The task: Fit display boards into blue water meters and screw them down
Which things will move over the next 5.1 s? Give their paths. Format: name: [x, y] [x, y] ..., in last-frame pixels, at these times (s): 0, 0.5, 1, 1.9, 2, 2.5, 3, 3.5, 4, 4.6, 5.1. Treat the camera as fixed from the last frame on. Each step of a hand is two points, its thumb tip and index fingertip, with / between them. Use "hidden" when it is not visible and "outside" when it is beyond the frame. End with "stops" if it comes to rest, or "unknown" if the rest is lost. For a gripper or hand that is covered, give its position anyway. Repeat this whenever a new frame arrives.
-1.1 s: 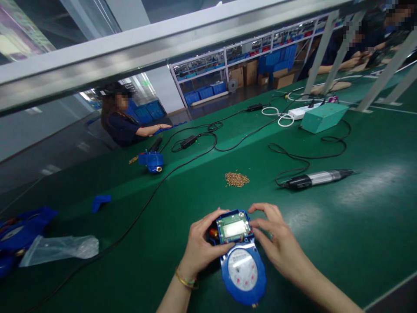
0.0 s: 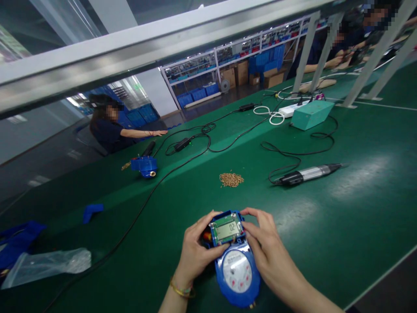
left hand: [228, 244]/[219, 212] [228, 245]/[218, 212] [232, 244]/[225, 213] [232, 245]/[224, 214] [233, 245]/[225, 215] [237, 244]/[228, 215] [237, 246]/[228, 217] [233, 240]/[223, 213] [234, 244]/[223, 215] stops
right hand: [249, 229]/[234, 229] [245, 243]/[231, 235] [246, 222]/[247, 244] [248, 226]/[250, 244] [244, 229]/[245, 237] [247, 227]/[243, 234] [250, 236]/[241, 226] [241, 241]/[237, 214] [232, 248]/[229, 205] [231, 237]/[226, 217] [233, 227]/[230, 216]

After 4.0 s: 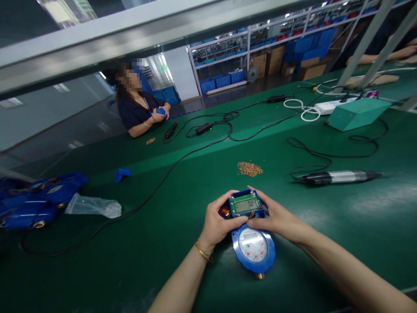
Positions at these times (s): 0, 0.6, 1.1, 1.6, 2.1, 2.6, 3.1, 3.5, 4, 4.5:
left hand: [250, 220]/[242, 194] [250, 219]/[241, 193] [249, 220]/[240, 194] [249, 218]/[239, 193] [249, 219]/[239, 194] [249, 221]/[241, 195] [252, 221]/[245, 196] [252, 222]/[246, 198] [253, 225]/[245, 197] [250, 228]/[244, 197]
right hand: [248, 222]/[246, 189] [245, 215]/[243, 197] [248, 207]/[246, 197] [274, 205]/[272, 197] [267, 207]/[261, 207] [264, 208]/[256, 212] [265, 204]/[258, 212] [262, 206]/[264, 216] [263, 214]/[258, 210] [263, 219]/[257, 211]

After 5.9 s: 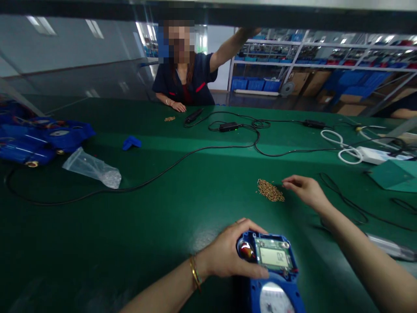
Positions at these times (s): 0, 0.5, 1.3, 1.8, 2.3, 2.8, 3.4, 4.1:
blue water meter with display board: [272, 276] [270, 274] [268, 280] [272, 285] [274, 288] stops
left hand: [273, 284]/[268, 239] [273, 281]/[271, 237] [273, 280]/[262, 232] [275, 284]/[263, 232] [276, 285]/[263, 231] [277, 285]/[261, 233] stops
right hand: [281, 181]/[282, 184] [267, 182]/[271, 183] [251, 229]/[264, 237] [247, 236]/[262, 242] [249, 246]/[262, 241] [251, 243]/[272, 235] [252, 240]/[265, 241] [245, 248]/[262, 243]

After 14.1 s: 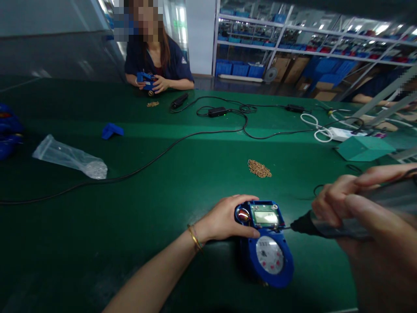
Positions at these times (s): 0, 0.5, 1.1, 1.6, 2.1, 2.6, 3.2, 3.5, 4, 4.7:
black and silver electric screwdriver: hidden [405, 227] [332, 192] [329, 204] stops
left hand: [263, 240]/[262, 201] [266, 242]/[263, 203] [269, 256]/[222, 207] [268, 245]/[239, 212] [269, 247]/[242, 211] [267, 247]/[237, 212] [268, 246]/[238, 211] [267, 246]/[238, 211] [268, 246]/[240, 211] [266, 243]/[242, 212]

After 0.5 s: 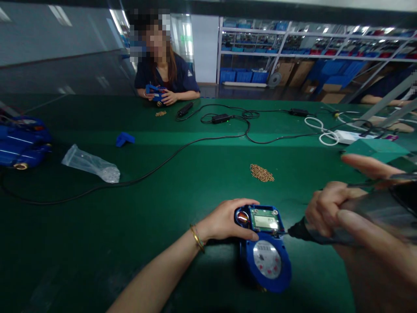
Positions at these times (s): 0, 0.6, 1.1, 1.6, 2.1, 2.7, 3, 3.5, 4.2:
black and silver electric screwdriver: [371, 222] [336, 196] [333, 208] stops
left hand: [263, 243]/[262, 205] [267, 257]/[224, 210] [266, 246]/[240, 215] [267, 247]/[242, 214] [265, 248]/[238, 214] [266, 246]/[239, 214] [265, 246]/[239, 213] [266, 247]/[241, 213] [265, 244]/[243, 214]
right hand: [338, 207]/[350, 162] [321, 194]/[329, 189] [309, 223]/[306, 221] [282, 230]/[277, 232] [282, 231]/[278, 233] [284, 234]/[280, 233] [284, 234]/[279, 233] [280, 232]/[279, 234] [283, 231]/[280, 232]

